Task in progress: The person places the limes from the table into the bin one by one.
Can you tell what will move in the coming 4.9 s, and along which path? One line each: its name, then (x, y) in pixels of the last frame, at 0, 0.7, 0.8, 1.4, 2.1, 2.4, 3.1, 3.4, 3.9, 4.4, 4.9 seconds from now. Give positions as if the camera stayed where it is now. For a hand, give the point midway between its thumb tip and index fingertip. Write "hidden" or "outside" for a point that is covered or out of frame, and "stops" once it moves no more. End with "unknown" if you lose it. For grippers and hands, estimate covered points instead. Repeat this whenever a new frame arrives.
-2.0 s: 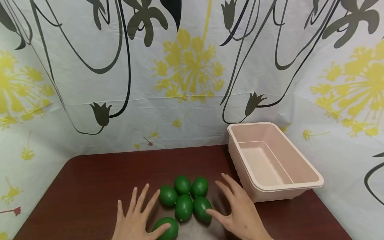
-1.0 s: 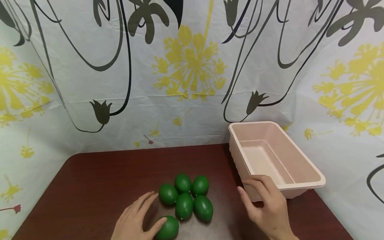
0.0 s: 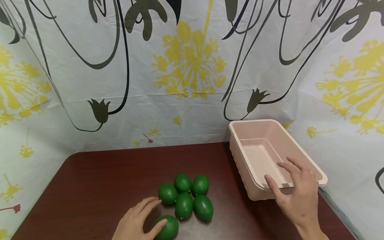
green lime: (167, 227) (167, 227) (167, 227) (167, 227) (167, 227) (167, 227) (165, 227) (166, 226) (167, 228) (167, 221) (170, 212)
left hand: (170, 210) (172, 212) (172, 213) (172, 212) (174, 213) (174, 214) (178, 218) (180, 224) (180, 228) (181, 219) (183, 209)
right hand: (277, 171) (295, 168) (297, 169) (303, 166) (307, 168) stops

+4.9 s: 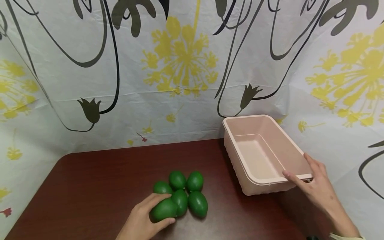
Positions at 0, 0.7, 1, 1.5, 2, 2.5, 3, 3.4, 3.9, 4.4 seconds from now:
green lime: (164, 211) (174, 201) (176, 200) (178, 198) (182, 193) (190, 184) (196, 179) (201, 176) (205, 174) (212, 170)
left hand: (177, 207) (187, 199) (188, 198) (191, 196) (195, 192) (202, 182) (209, 178) (214, 174) (217, 172) (221, 167)

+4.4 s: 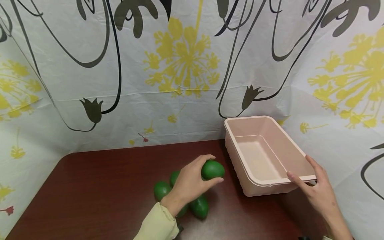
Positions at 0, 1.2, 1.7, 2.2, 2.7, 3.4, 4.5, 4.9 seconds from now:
green lime: (213, 171) (224, 165) (230, 162) (235, 161) (240, 159) (246, 155) (249, 153) (239, 150)
left hand: (222, 168) (234, 164) (238, 161) (243, 160) (248, 157) (254, 153) (259, 152) (258, 154)

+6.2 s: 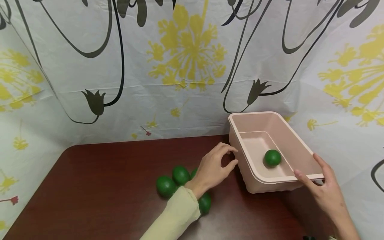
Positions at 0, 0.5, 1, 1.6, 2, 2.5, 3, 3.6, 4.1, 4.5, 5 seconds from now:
left hand: (241, 157) (235, 160) (227, 164) (219, 165) (215, 167) (208, 171) (201, 174) (197, 180) (192, 184) (188, 184) (183, 186)

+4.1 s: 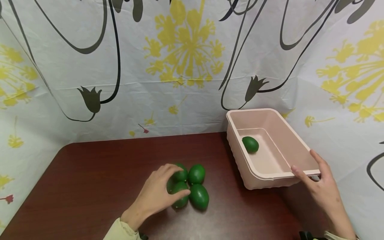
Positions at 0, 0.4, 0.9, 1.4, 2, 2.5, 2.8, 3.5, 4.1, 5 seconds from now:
green lime: (163, 183) (163, 183) (163, 183) (165, 184) (164, 184) (164, 183) (163, 182) (165, 174) (171, 171) (179, 169)
left hand: (190, 181) (185, 182) (181, 184) (174, 182) (174, 182) (174, 182) (172, 180) (175, 173) (181, 170) (189, 168)

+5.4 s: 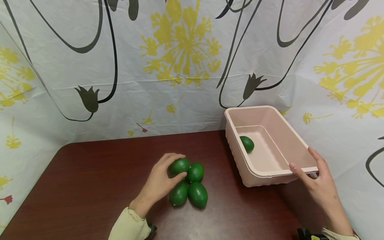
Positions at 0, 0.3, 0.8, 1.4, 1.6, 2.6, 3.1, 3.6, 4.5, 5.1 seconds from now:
green lime: (179, 167) (182, 167) (186, 166) (189, 166) (190, 166) (197, 164) (200, 163) (203, 162) (211, 161) (217, 160)
left hand: (190, 166) (192, 165) (196, 165) (199, 165) (200, 165) (206, 163) (210, 162) (214, 161) (220, 161) (227, 160)

